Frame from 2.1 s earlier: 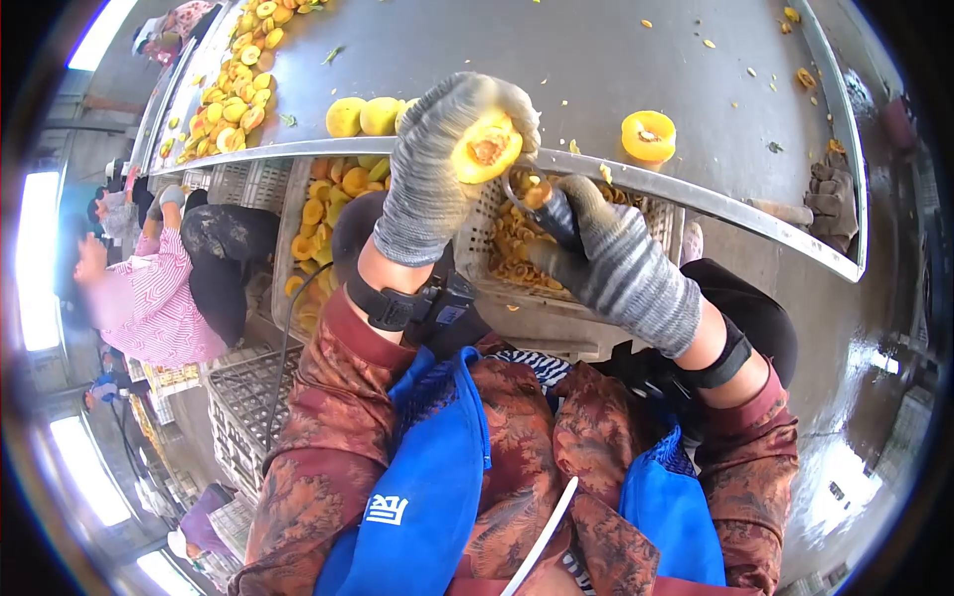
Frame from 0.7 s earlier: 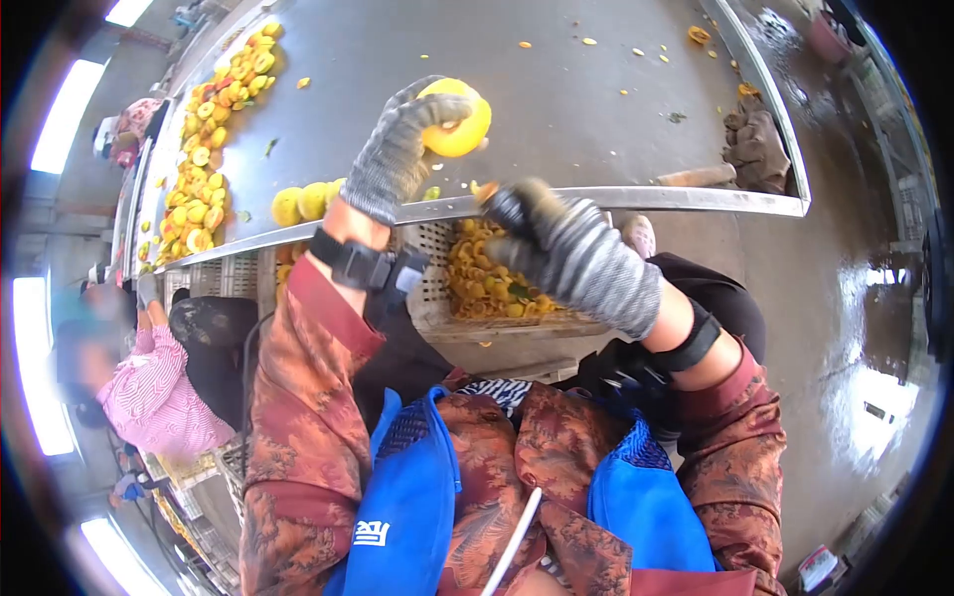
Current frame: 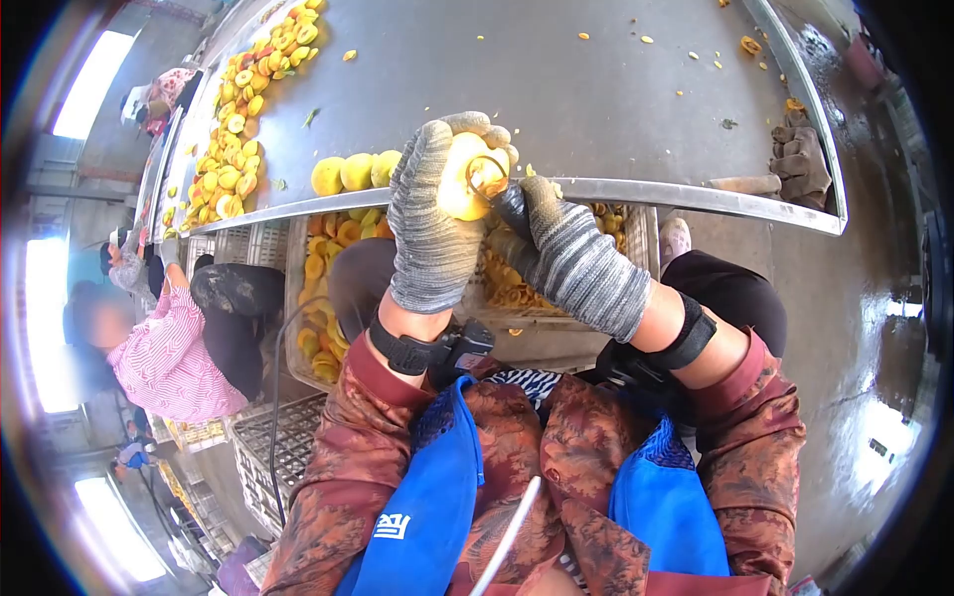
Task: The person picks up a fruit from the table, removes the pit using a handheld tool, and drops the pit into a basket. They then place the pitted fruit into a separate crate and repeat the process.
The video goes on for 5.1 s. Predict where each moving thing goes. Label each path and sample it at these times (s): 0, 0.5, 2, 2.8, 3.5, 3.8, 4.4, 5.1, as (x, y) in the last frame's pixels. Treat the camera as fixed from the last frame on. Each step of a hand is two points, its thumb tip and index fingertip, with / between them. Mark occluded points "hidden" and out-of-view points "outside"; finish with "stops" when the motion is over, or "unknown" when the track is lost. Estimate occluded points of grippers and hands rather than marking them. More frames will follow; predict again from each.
black-handled loop pitting tool: (510, 204) (509, 225) (504, 236) (492, 230) (516, 235) (513, 241) (496, 211) (490, 203)
orange-yellow peach half: (468, 176) (481, 189) (484, 187) (413, 195) hidden hidden hidden hidden
greenish-yellow peach half: (386, 168) (386, 168) (386, 168) (386, 168) (386, 168) (396, 163) (361, 131) (442, 184)
peach pit: (481, 174) (488, 193) (483, 191) (471, 200) hidden hidden hidden hidden
left hand: (424, 131)/(480, 123) (422, 134)/(505, 146) (478, 127)/(529, 156) (396, 150)/(431, 151) (381, 164)/(380, 135) (391, 178)/(408, 150) (322, 123)/(372, 101) (397, 145)/(449, 132)
right hand: (501, 239)/(504, 190) (501, 262)/(503, 194) (492, 292)/(500, 290) (504, 245)/(491, 206) (527, 251)/(525, 224) (524, 255)/(519, 227) (485, 248)/(487, 201) (480, 235)/(488, 173)

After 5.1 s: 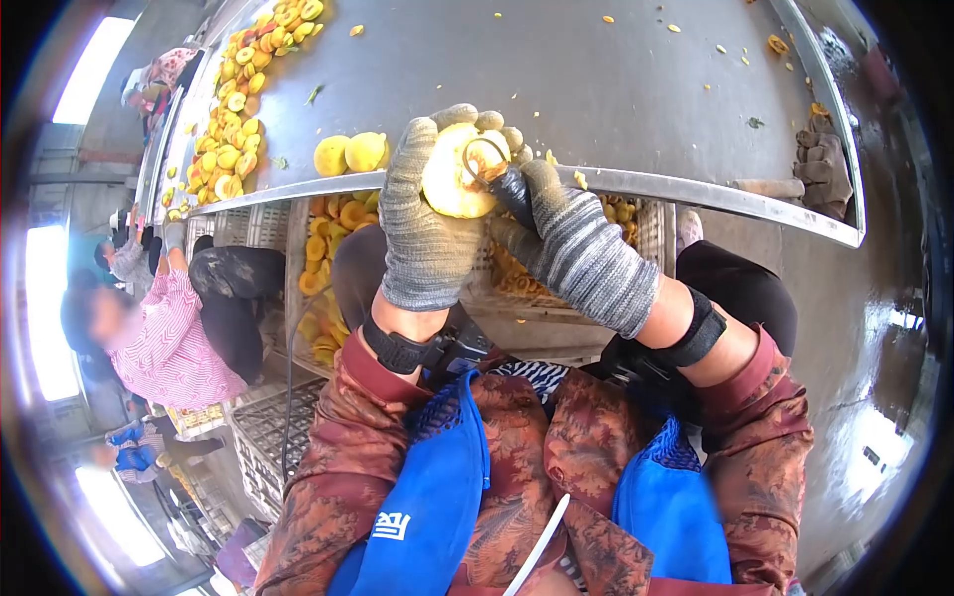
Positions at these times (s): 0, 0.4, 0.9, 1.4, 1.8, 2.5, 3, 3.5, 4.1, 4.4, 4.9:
black-handled loop pitting tool: (511, 192) (511, 224) (509, 223) (563, 145) (568, 150) (591, 176) (584, 184) (572, 163) (515, 214) (513, 215) (513, 231)
greenish-yellow peach half: (464, 171) (472, 199) (475, 201) (497, 188) (530, 197) (527, 259) (450, 180) (480, 191) (464, 192) (475, 191) (494, 204)
left hand: (413, 126)/(472, 113) (402, 151)/(479, 135) (414, 155)/(476, 137) (476, 203)/(494, 118) (560, 236)/(525, 136) (557, 292)/(539, 181) (430, 196)/(439, 87) (421, 153)/(455, 130) (402, 155)/(444, 131) (449, 169)/(466, 133) (466, 188)/(474, 144)
right hand: (499, 226)/(511, 160) (500, 254)/(506, 181) (503, 256)/(504, 187) (558, 156)/(529, 192) (522, 183)/(535, 153) (556, 246)/(536, 196) (546, 227)/(540, 183) (529, 201)/(546, 169) (501, 252)/(514, 199) (503, 251)/(514, 204) (495, 261)/(506, 210)

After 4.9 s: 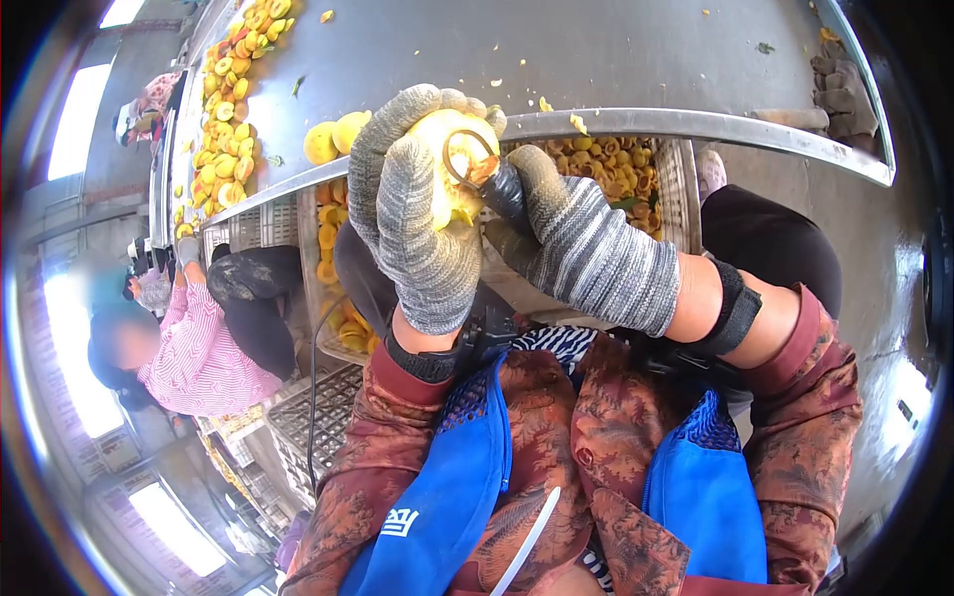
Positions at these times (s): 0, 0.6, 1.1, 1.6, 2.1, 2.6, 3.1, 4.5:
black-handled loop pitting tool: (502, 191) (501, 220) (498, 236) (507, 237) (506, 239) (511, 240) (508, 245) (468, 261)
greenish-yellow peach half: (452, 164) (461, 176) (466, 185) (485, 186) (491, 186) (496, 199) (496, 205) (460, 196)
left hand: (425, 151)/(433, 101) (434, 163)/(445, 115) (447, 163)/(464, 133) (464, 161)/(478, 136) (470, 153)/(489, 131) (509, 163)/(521, 153) (508, 167)/(526, 156) (421, 144)/(480, 126)
right hand: (488, 227)/(490, 168) (495, 262)/(492, 205) (491, 286)/(486, 228) (493, 295)/(479, 254) (504, 295)/(486, 244) (498, 302)/(487, 259) (494, 307)/(507, 302) (460, 330)/(466, 319)

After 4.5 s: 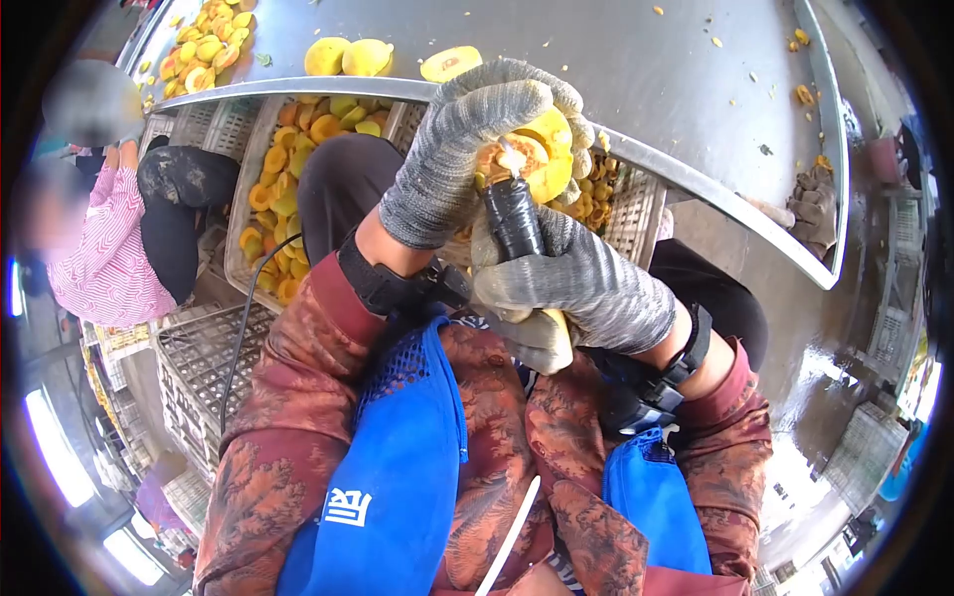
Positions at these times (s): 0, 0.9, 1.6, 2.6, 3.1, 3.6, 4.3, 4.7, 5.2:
black-handled loop pitting tool: (511, 218) (568, 198) (503, 196) (466, 144) (426, 154) (479, 131) (474, 127) (456, 144) (498, 153)
greenish-yellow peach half: (534, 155) (200, 287) hidden hidden hidden hidden hidden hidden hidden
left hand: (535, 91)/(575, 105) (168, 272)/(180, 264) (313, 178)/(309, 155) (317, 82)/(321, 69) (308, 103)/(311, 101) (301, 92)/(302, 87) (303, 99)/(305, 91) (347, 135)/(360, 112) (372, 117)/(377, 98)
right hand: (484, 284)/(479, 276) (565, 216)/(561, 183) (496, 221)/(491, 173) (464, 172)/(454, 137) (423, 174)/(422, 145) (475, 161)/(469, 126) (470, 154)/(464, 125) (454, 168)/(446, 135) (484, 182)/(488, 139)

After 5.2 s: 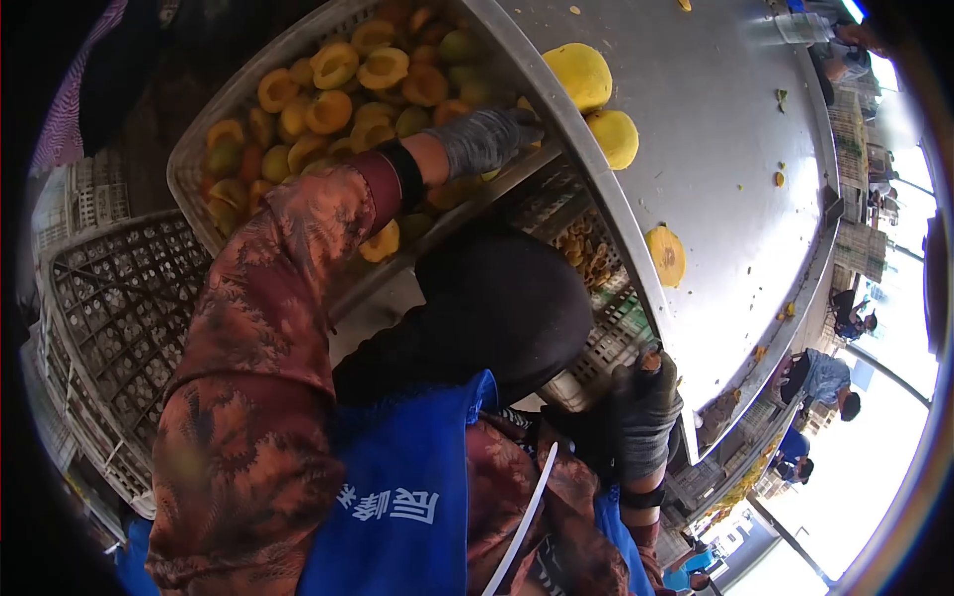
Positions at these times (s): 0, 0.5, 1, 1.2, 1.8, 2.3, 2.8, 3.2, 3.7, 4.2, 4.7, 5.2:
black-handled loop pitting tool: (648, 372) (657, 379) (655, 376) (659, 379) (656, 382) (654, 380) (658, 374) (656, 388) (663, 392) (661, 420) (664, 448) (687, 407)
left hand: (519, 150)/(538, 134) (564, 142)/(559, 130) (554, 124)/(531, 103) (542, 130)/(529, 110) (541, 151)/(546, 140) (539, 140)/(530, 122) (524, 145)/(522, 139) (542, 138)/(556, 112) (533, 138)/(531, 115) (429, 222)/(440, 177) (358, 176)/(368, 130) (368, 157)/(354, 99)
right hand: (618, 373)/(646, 349) (631, 378)/(658, 357) (634, 374)/(657, 354) (635, 378)/(659, 355) (631, 380)/(662, 359) (629, 379)/(657, 358) (631, 371)/(660, 350) (632, 384)/(660, 365) (637, 393)/(665, 373) (632, 409)/(665, 394) (639, 438)/(667, 426) (657, 402)/(693, 379)

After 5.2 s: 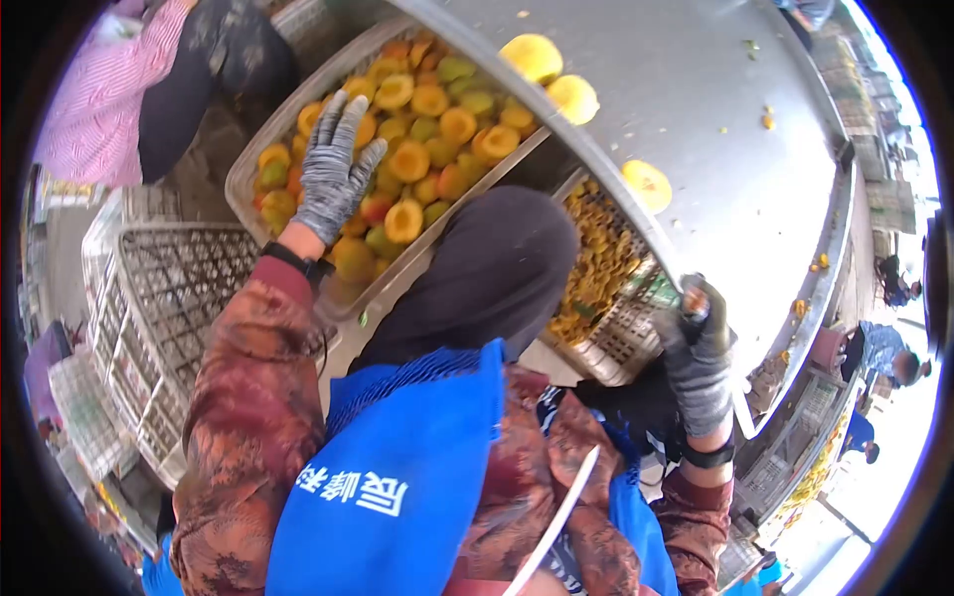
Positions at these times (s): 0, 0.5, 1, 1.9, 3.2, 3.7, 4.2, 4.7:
black-handled loop pitting tool: (693, 313) (693, 230) (701, 244) (686, 248) (671, 270) (675, 260) (658, 265) (685, 257)
round yellow peach half: (571, 100) (583, 106) (672, 120) (704, 225) (710, 259) (707, 247) (725, 260) (712, 245)
reddish peach pit: hidden hidden (676, 120) (708, 229) (714, 267) (712, 256) (729, 273) (695, 223)
left hand: (381, 143)/(366, 102) (576, 125)/(590, 90) (688, 70)/(697, 106) (720, 226)/(729, 207) (745, 237)/(735, 223) (738, 236)/(727, 202) (748, 260)/(738, 234) (732, 216)/(734, 214)
right hand: (660, 313)/(690, 280) (667, 240)/(688, 213) (692, 255)/(694, 226) (668, 268)/(693, 248) (651, 291)/(680, 257) (653, 274)/(688, 253) (639, 288)/(666, 241) (667, 268)/(689, 249)

